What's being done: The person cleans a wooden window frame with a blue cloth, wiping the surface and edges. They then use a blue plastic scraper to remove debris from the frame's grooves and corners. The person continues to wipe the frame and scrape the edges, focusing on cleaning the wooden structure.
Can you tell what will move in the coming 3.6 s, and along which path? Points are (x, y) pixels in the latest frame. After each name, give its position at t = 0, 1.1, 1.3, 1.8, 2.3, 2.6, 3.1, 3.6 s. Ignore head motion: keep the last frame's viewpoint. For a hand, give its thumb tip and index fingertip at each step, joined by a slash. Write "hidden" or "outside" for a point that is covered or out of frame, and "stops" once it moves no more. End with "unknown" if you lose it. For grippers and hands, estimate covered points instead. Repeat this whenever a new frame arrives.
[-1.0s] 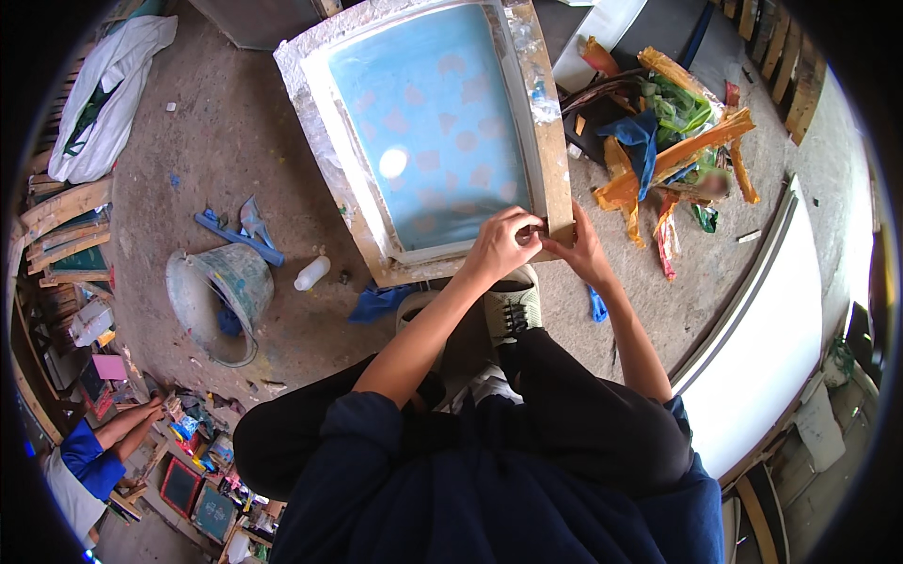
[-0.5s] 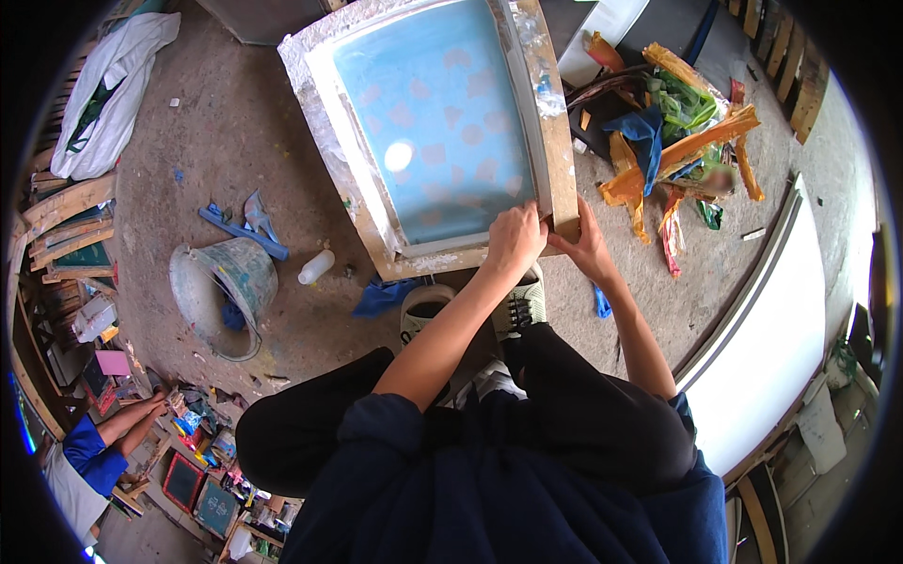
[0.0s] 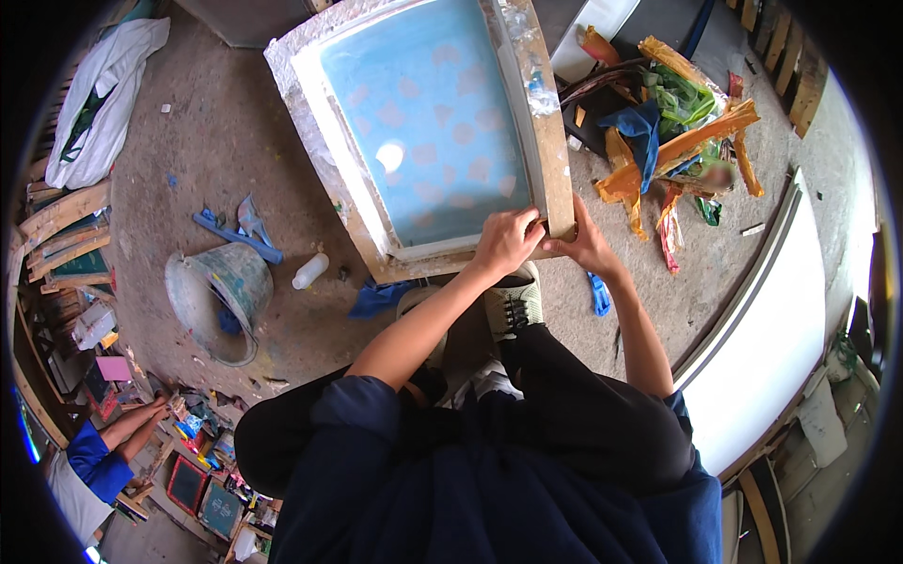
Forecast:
strip of beige adhesive tape: hidden (528, 207) (528, 206) (531, 194) (520, 179) (525, 190) (519, 191) (504, 165)
left hand: (542, 224)/(534, 221) (519, 208)/(516, 213) (517, 214)/(515, 208) (517, 191)/(513, 187) (506, 177)/(505, 170) (515, 201)/(512, 186) (471, 217)/(465, 215) (500, 244)/(495, 240)
right hand: (542, 246)/(559, 186) (543, 239)/(562, 185) (543, 235)/(566, 186) (545, 227)/(568, 187) (543, 228)/(568, 186) (543, 210)/(551, 156) (541, 191)/(535, 183) (530, 169)/(522, 162)

